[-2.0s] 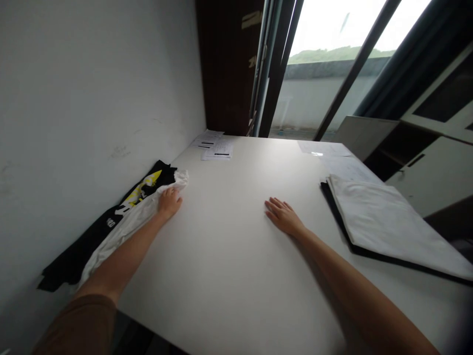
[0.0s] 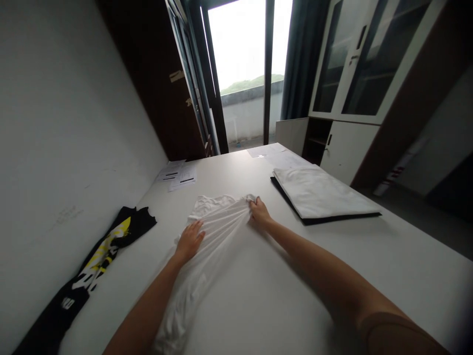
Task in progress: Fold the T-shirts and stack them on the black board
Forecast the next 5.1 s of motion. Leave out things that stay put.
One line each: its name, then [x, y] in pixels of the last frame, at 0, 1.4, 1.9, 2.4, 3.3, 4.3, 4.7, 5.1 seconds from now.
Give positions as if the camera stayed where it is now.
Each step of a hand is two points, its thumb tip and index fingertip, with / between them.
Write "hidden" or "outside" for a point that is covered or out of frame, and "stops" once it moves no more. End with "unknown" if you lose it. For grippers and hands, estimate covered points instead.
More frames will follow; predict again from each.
white T-shirt: [201, 261] [217, 267] [216, 269] [218, 268] [204, 277] [202, 279] [203, 266] [188, 274]
left hand: [203, 232]/[205, 223] [193, 216]/[192, 220] [198, 220]/[201, 220] unknown
right hand: [250, 199]/[249, 201] [268, 199]/[267, 200] [271, 200]/[270, 198] [274, 194]/[273, 191] [234, 206]/[232, 212] [233, 221]/[236, 223] [272, 177]/[272, 181] [292, 156]/[292, 164]

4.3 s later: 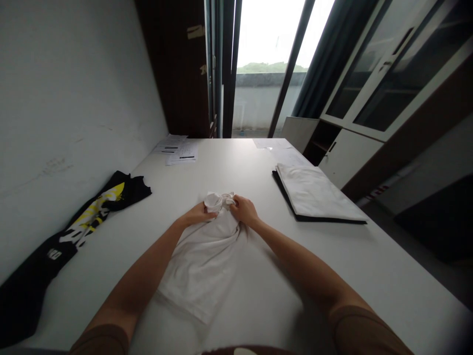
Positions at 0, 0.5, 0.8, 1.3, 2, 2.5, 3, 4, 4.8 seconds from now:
white T-shirt: [205, 252] [213, 231] [223, 201] [169, 171] [214, 257] [212, 247] [217, 239] [214, 224] [217, 228]
left hand: [217, 212]/[218, 203] [187, 189]/[188, 187] [142, 168]/[143, 165] unknown
right hand: [232, 204]/[234, 206] [282, 168]/[281, 172] [315, 150]/[310, 158] outside [280, 177]/[282, 181] [236, 194]/[238, 190] unknown

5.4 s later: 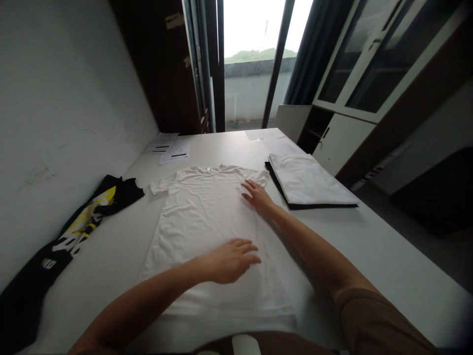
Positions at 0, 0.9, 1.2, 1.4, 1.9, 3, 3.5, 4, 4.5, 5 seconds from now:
white T-shirt: [213, 227] [207, 240] [212, 236] [212, 232] [208, 230] [218, 229] [220, 230] [212, 231] stops
left hand: [248, 266]/[261, 263] [201, 209]/[204, 202] [193, 183]/[192, 178] [188, 185]/[184, 179] [177, 183]/[171, 178] [201, 173]/[196, 168] [220, 178]/[218, 171] [220, 177]/[217, 170] [200, 204]/[198, 194] unknown
right hand: [244, 195]/[242, 185] [236, 184]/[237, 176] [231, 185]/[234, 178] [233, 185]/[237, 177] [239, 183]/[242, 176] [245, 186]/[245, 182] [246, 185]/[248, 178] [239, 190]/[239, 182] [239, 190]/[239, 182] [238, 197]/[234, 189]

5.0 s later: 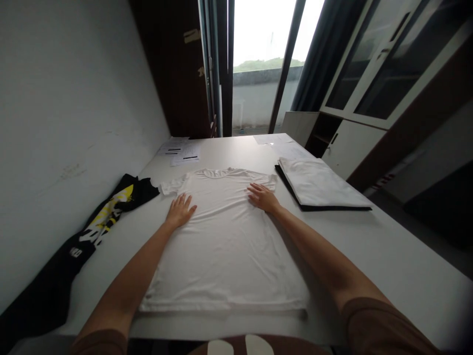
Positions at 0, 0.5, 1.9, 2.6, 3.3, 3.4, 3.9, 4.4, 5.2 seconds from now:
right hand: [250, 197]/[246, 189] [255, 204]/[253, 195] [254, 195]/[255, 187] [251, 193]/[255, 185] [243, 178]/[247, 172] [242, 177]/[246, 172] [230, 174]/[232, 168] [231, 171]/[234, 165] [258, 175]/[262, 170]

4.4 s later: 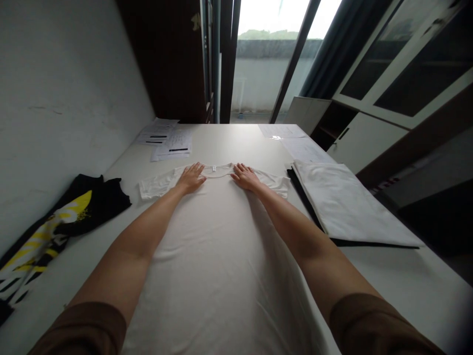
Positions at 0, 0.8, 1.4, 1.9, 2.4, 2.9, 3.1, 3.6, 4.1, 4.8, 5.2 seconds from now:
left hand: [206, 178]/[204, 166] [176, 182]/[172, 173] [167, 183]/[164, 175] [168, 181]/[169, 175] [273, 296]/[281, 270] outside outside outside outside outside outside
right hand: [231, 175]/[234, 166] [266, 183]/[271, 174] [266, 181]/[269, 174] [271, 179]/[269, 172] [267, 196]/[263, 186] [269, 196]/[269, 186] [269, 196]/[270, 186] [268, 196]/[269, 186] [269, 196]/[270, 187] [272, 199]/[270, 191] [270, 199]/[268, 192]

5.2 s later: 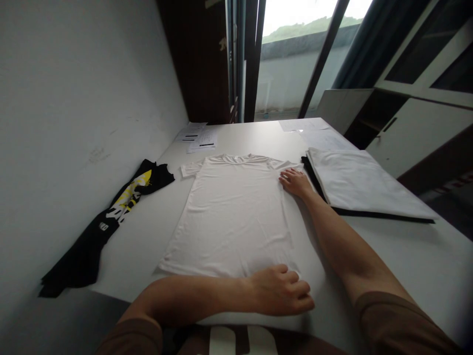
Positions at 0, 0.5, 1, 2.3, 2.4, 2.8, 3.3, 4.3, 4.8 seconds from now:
left hand: [302, 301]/[299, 300] [303, 299]/[305, 298] [306, 303]/[305, 303] [307, 302]/[300, 289] [310, 301]/[302, 295] [311, 310]/[305, 302] [303, 282]/[316, 290] [314, 310]/[303, 298] [314, 319]/[317, 315]

